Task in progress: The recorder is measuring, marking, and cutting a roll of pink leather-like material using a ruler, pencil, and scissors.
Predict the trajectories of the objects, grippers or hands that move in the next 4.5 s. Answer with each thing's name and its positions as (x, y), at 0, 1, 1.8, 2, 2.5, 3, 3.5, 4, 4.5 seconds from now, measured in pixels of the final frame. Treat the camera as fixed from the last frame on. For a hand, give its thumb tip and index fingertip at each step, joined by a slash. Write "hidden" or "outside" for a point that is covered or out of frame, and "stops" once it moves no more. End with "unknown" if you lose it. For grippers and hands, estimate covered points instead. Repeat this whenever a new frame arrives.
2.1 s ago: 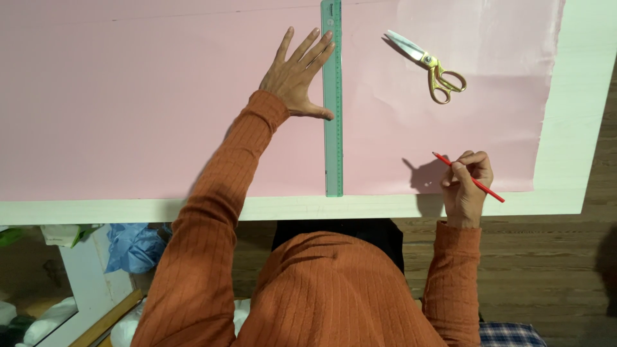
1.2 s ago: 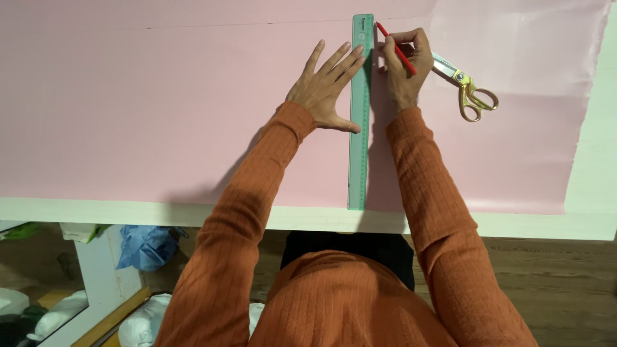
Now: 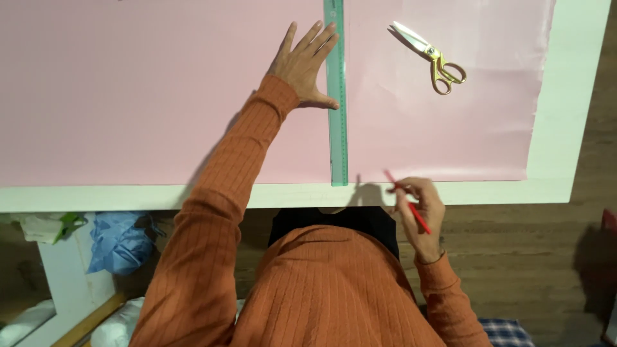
green transparent ruler: (336, 89) (326, 38) (337, 28) (341, 29) (344, 26) (345, 16) stops
red pencil: (408, 202) (420, 75) (433, 68) (438, 68) (444, 62) (303, 6) (289, 1) (292, 1) outside
left hand: (338, 112)/(336, 36) (288, 92)/(270, 53) (288, 92)/(272, 42) (290, 92)/(273, 43) (295, 92)/(278, 42) (305, 85)/(286, 45) (304, 83)/(289, 37) (305, 84)/(290, 38) (307, 81)/(284, 32)
right hand: (399, 190)/(400, 181) (401, 66)/(410, 45) (413, 57)/(429, 32) (418, 57)/(434, 32) (426, 50)/(439, 27) (285, 5)/outside (269, 7)/(280, 2) (271, 7)/(282, 4) outside

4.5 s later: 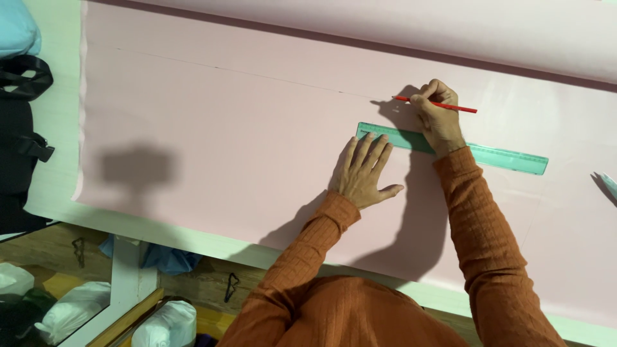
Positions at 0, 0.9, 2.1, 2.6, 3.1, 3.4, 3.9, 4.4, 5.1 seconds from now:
green transparent ruler: (451, 148) (451, 148) (451, 148) (451, 148) (451, 174) (429, 212) (434, 223) (448, 230) (446, 227)
red pencil: (435, 104) (435, 105) (405, 121) (404, 123) (480, 179) (507, 249) (523, 275) (535, 279) (535, 277)
left hand: (401, 191)/(389, 143) (405, 192)/(391, 143) (404, 193)/(391, 147) (404, 194)/(392, 148) (399, 211)/(388, 164) (383, 251)/(372, 207) (389, 245)/(379, 218) (386, 247)/(389, 228) (383, 245)/(386, 227)
right hand: (413, 96)/(426, 100) (412, 98)/(426, 102) (382, 122)/(394, 121) (384, 119)/(396, 120) (481, 160)/(461, 147) (511, 241)/(517, 224) (503, 254)/(523, 243) (522, 255)/(537, 248) (525, 256)/(541, 250)

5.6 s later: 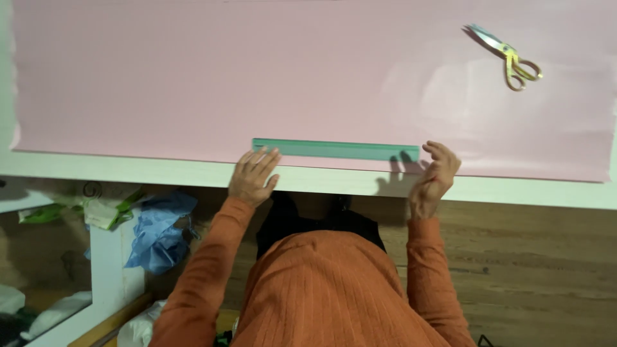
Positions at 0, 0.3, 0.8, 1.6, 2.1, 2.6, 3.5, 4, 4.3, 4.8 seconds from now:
green transparent ruler: (335, 149) (341, 137) (341, 137) (341, 137) (341, 137) (341, 137) (341, 137) (341, 137) (341, 137) (329, 139)
red pencil: (354, 146) (310, 123) (280, 116) (282, 116) (301, 94) (301, 92) (276, 116) (278, 114) (278, 113) (292, 104)
left hand: (278, 172)/(277, 153) (280, 169)/(279, 150) (280, 159)/(279, 140) (282, 160)/(282, 140) (286, 161)/(280, 137) (288, 162)/(281, 138) (287, 161)/(280, 142) (286, 160)/(278, 140) stops
right hand: (434, 162)/(424, 147) (303, 106)/(296, 116) (260, 120)/(272, 116) (261, 118)/(272, 116) (281, 88)/(289, 90) (281, 88)/(290, 89) (256, 119)/(267, 117) (258, 118)/(268, 116) (259, 114)/(270, 114) (268, 107)/(277, 108)

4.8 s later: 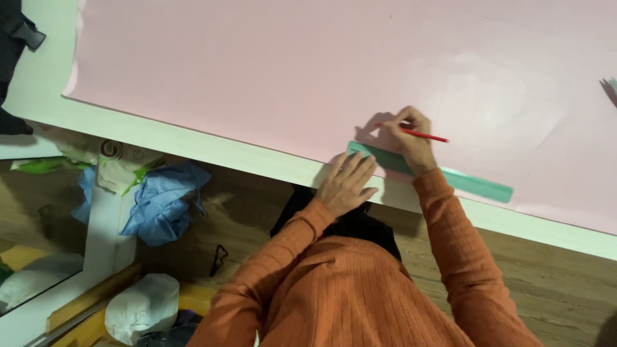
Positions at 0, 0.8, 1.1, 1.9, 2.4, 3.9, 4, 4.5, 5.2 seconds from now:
green transparent ruler: (430, 172) (394, 113) (394, 112) (391, 112) (400, 110) (400, 110) (400, 110) (400, 110) (406, 126)
red pencil: (412, 132) (484, 220) (480, 217) (459, 149) (429, 83) (410, 176) (397, 209) (415, 216) (472, 238)
left hand: (377, 189)/(372, 162) (389, 125)/(402, 67) (380, 136)/(398, 75) (379, 136)/(396, 75) (378, 139)/(397, 78) (384, 133)/(403, 71) (386, 134)/(405, 71) (399, 139)/(419, 77) (400, 139)/(403, 77)
right hand: (381, 129)/(391, 132) (470, 197)/(476, 198) (465, 197)/(470, 197) (438, 131)/(443, 134) (421, 70)/(424, 71) (404, 166)/(406, 171) (386, 197)/(395, 205) (403, 203)/(407, 205) (465, 216)/(465, 211)

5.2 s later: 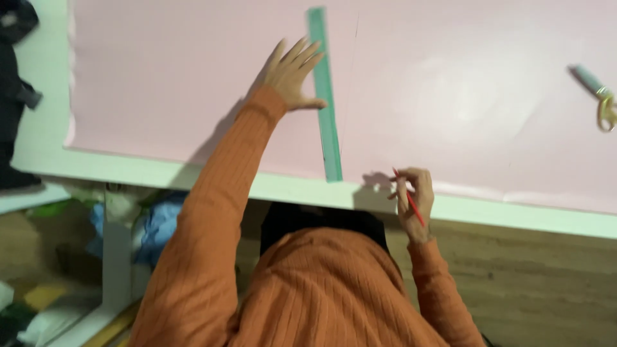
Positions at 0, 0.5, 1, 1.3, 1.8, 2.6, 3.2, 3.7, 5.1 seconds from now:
green transparent ruler: (325, 94) (311, 70) (327, 39) (329, 35) (333, 33) (324, 37) (336, 31) stops
red pencil: (410, 198) (387, 152) (398, 102) (405, 95) (408, 96) (421, 52) (275, 5) (273, 2) outside
left hand: (328, 111)/(322, 52) (275, 97)/(263, 61) (282, 87)/(274, 48) (280, 88)/(274, 44) (281, 88)/(275, 43) (281, 89)/(273, 42) (290, 92)/(282, 52) (291, 84)/(280, 46) (289, 84)/(274, 27)
right hand: (400, 176)/(400, 171) (388, 137)/(382, 115) (410, 85)/(401, 61) (411, 82)/(408, 55) (417, 83)/(412, 56) (411, 20)/(404, 25) (251, 12)/(261, 9) (251, 11)/(261, 7) outside

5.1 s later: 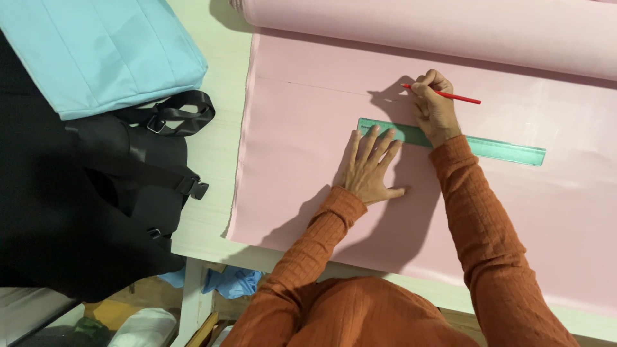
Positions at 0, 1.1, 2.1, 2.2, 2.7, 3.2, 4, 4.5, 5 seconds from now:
green transparent ruler: (450, 143) (450, 143) (450, 143) (450, 143) (450, 143) (450, 143) (415, 198) (417, 223) (438, 234)
red pencil: (443, 93) (442, 95) (399, 114) (398, 114) (399, 113) (399, 115) (489, 220) (493, 285) (510, 288)
left hand: (404, 195)/(397, 139) (403, 195)/(397, 140) (407, 193)/(390, 146) (408, 192)/(390, 146) (410, 194)/(391, 145) (410, 192)/(391, 146) (381, 252)/(372, 199) (384, 273)/(376, 230) (404, 273)/(399, 240)
right hand: (414, 85)/(427, 90) (413, 86)/(427, 92) (371, 116)/(383, 116) (371, 117)/(381, 117) (373, 114)/(384, 113) (373, 116)/(386, 116) (488, 203)/(479, 194) (491, 271)/(503, 258) (514, 272)/(527, 258)

